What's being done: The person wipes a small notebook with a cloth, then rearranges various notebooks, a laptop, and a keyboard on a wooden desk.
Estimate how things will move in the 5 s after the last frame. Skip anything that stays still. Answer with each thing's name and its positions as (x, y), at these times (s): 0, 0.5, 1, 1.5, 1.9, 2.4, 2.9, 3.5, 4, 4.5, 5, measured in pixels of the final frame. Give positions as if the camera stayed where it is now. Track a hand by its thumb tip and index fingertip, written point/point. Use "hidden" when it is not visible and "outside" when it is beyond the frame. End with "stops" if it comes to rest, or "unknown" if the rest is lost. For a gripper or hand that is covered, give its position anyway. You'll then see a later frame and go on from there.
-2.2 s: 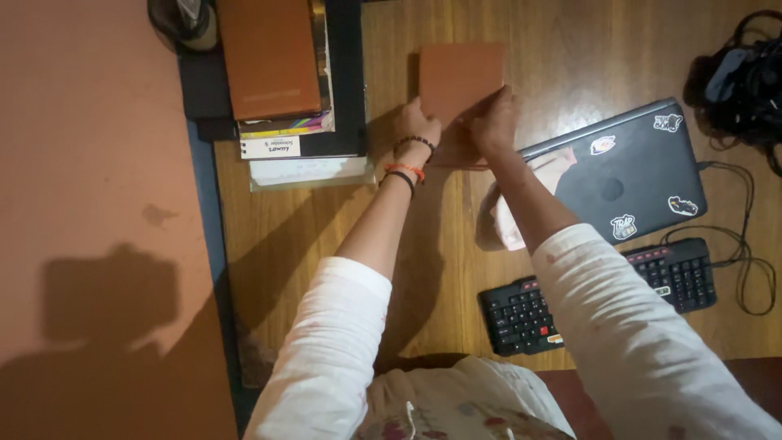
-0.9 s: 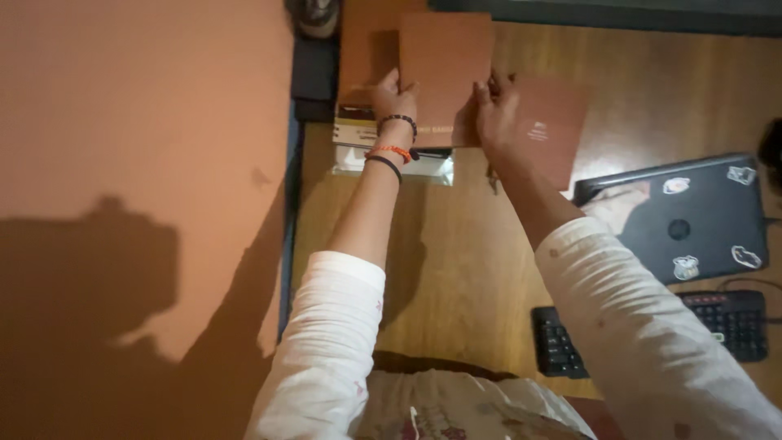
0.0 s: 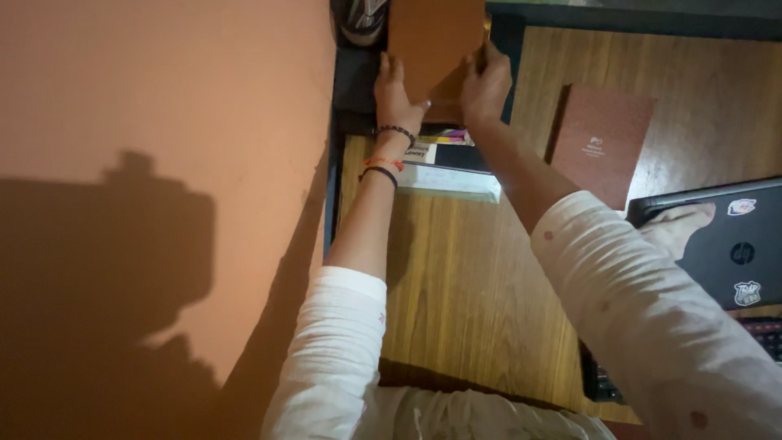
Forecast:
plain orange-brown notebook: (435, 46) (440, 50) (447, 60) (454, 58) (452, 56) (451, 50) (444, 51) stops
reddish-brown diary with white logo: (601, 147) (601, 147) (601, 147) (601, 147) (601, 147) (601, 147) (601, 147) (609, 150) (604, 143) (584, 107) (468, 69)
left hand: (427, 98)/(396, 55) (415, 117)/(402, 51) (425, 122)/(412, 56) (437, 100)/(452, 64) (437, 96)/(450, 66) (435, 101)/(445, 66) (443, 113)/(442, 56) (541, 167)/(546, 133) (559, 154)/(546, 136) (533, 112)/(526, 94) (430, 82)/(413, 60)
right hand: (469, 58)/(480, 36) (476, 74)/(487, 33) (434, 128)/(482, 51) (445, 129)/(479, 56) (451, 124)/(481, 57) (445, 122)/(464, 67) (513, 133)/(529, 80) (609, 152)/(632, 132) (600, 147)/(629, 144) (586, 111)/(581, 125) (496, 85)/(499, 72)

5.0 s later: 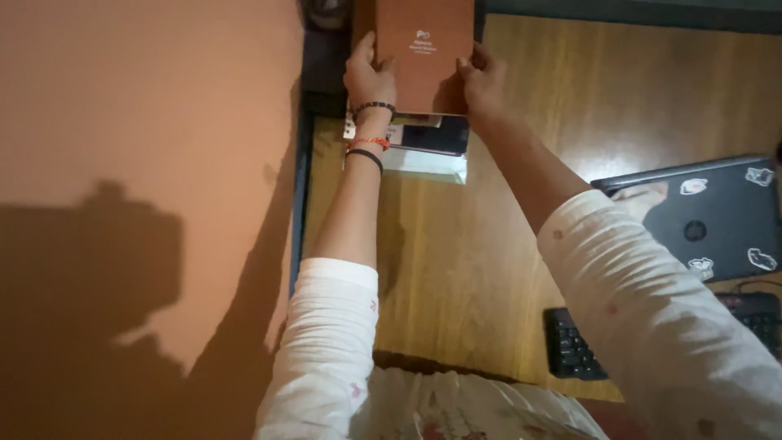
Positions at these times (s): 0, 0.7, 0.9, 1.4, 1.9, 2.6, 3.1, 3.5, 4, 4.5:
reddish-brown diary with white logo: (424, 46) (404, 38) (399, 32) (402, 39) (413, 41) (425, 93) (425, 93) (425, 93) (425, 93) hidden
pale pink cloth: (638, 202) (638, 202) (638, 202) (638, 202) (638, 202) (638, 202) (638, 202) (595, 218) (616, 231) (624, 233)
left hand: (390, 57)/(371, 33) (402, 81)/(378, 47) (406, 94)/(387, 56) (399, 93)/(388, 59) (408, 96)/(404, 56) (505, 125)/(528, 83) (545, 169)/(574, 131) (559, 199)/(579, 165) (571, 214)/(583, 180) (588, 207)/(605, 175)
right hand: (461, 57)/(463, 42) (440, 59)/(462, 24) (420, 83)/(452, 37) (410, 107)/(438, 52) (421, 104)/(454, 59) (555, 138)/(588, 103) (579, 191)/(607, 154) (572, 215)/(597, 180) (588, 213)/(613, 188) (632, 193)/(619, 172)

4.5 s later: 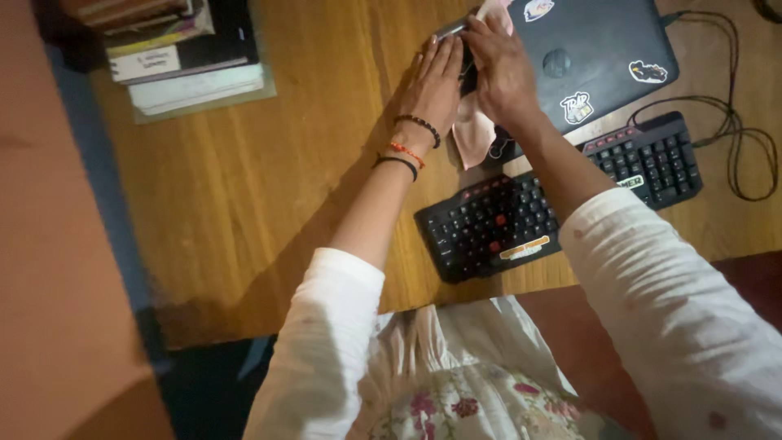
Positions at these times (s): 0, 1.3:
pale pink cloth: (477, 104) (462, 93)
left hand: (450, 81)/(456, 37) (452, 25)/(454, 27)
right hand: (483, 50)/(466, 29) (479, 13)/(477, 12)

